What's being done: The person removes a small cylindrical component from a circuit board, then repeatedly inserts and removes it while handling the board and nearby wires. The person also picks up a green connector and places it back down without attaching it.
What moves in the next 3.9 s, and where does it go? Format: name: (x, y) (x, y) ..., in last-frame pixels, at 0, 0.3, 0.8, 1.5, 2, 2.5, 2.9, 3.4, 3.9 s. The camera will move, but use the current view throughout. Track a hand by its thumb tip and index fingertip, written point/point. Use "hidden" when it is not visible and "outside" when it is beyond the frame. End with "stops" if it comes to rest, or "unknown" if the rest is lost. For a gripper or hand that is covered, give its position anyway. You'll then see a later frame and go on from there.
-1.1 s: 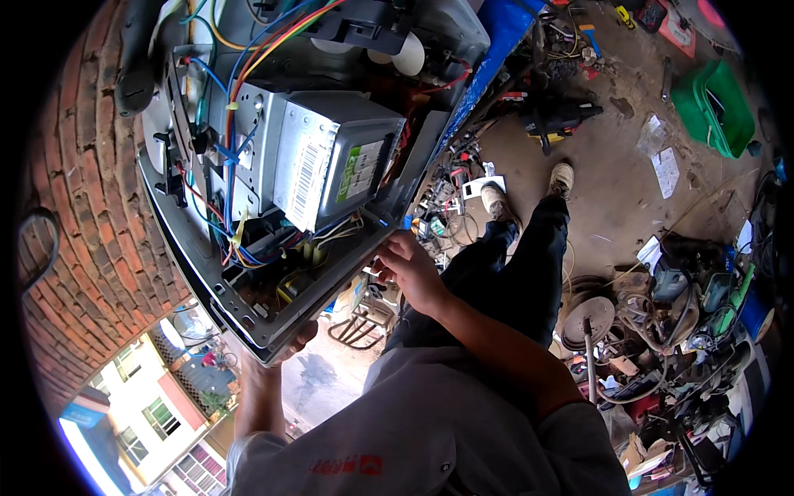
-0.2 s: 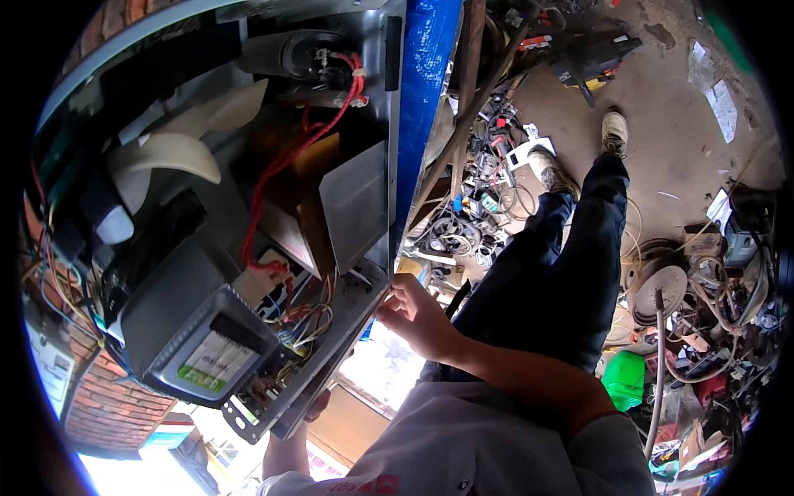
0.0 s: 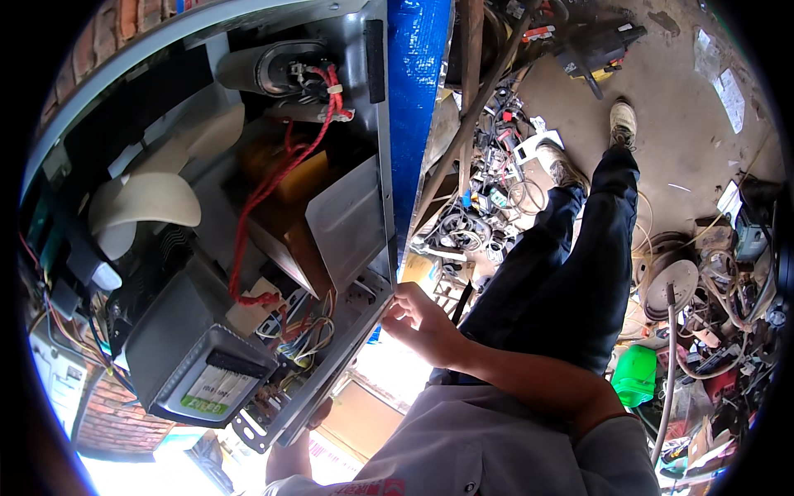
small black plastic component: (151, 312) (151, 312) (151, 312) (151, 312) (151, 312) (168, 296) (234, 465) (440, 336) (434, 309)
left hand: (273, 386)/(311, 356) (270, 391)/(308, 363) (274, 394)/(311, 369) (287, 396)/(321, 376) (362, 356)/(386, 343) (377, 361)/(392, 351) (399, 427)/(418, 406) (448, 362)/(460, 320) (423, 328)/(446, 302)
right hand: (381, 325)/(384, 300) (382, 327)/(384, 304) (385, 323)/(385, 303) (387, 312)/(389, 283) (410, 372)/(422, 355) (158, 282)/(159, 271) (252, 472)/(227, 462) (470, 351)/(467, 348) (469, 352)/(453, 322)

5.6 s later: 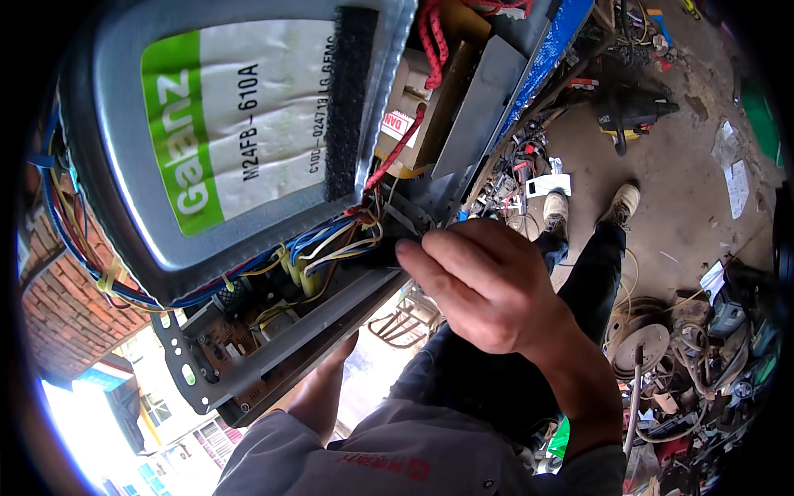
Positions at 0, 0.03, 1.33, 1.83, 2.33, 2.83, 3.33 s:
small black plastic component: (388, 252) (386, 250) (391, 234) (393, 235) (387, 231) (381, 221) (372, 210)
microwave control panel: (304, 362) (303, 363) (298, 359) (310, 348) (303, 354) (310, 346) (311, 346)
left hand: (331, 301)/(330, 270) (332, 300)/(331, 270) (354, 324)/(338, 270) (373, 347)/(367, 268) (369, 319)/(355, 257) (363, 317)/(347, 255) (362, 311)/(334, 249)
right hand: (432, 269)/(413, 246) (427, 268)/(410, 247) (426, 258)/(411, 236) (410, 263)/(410, 238) (404, 259)/(420, 245) (399, 248)/(416, 250) (391, 229)/(419, 244)

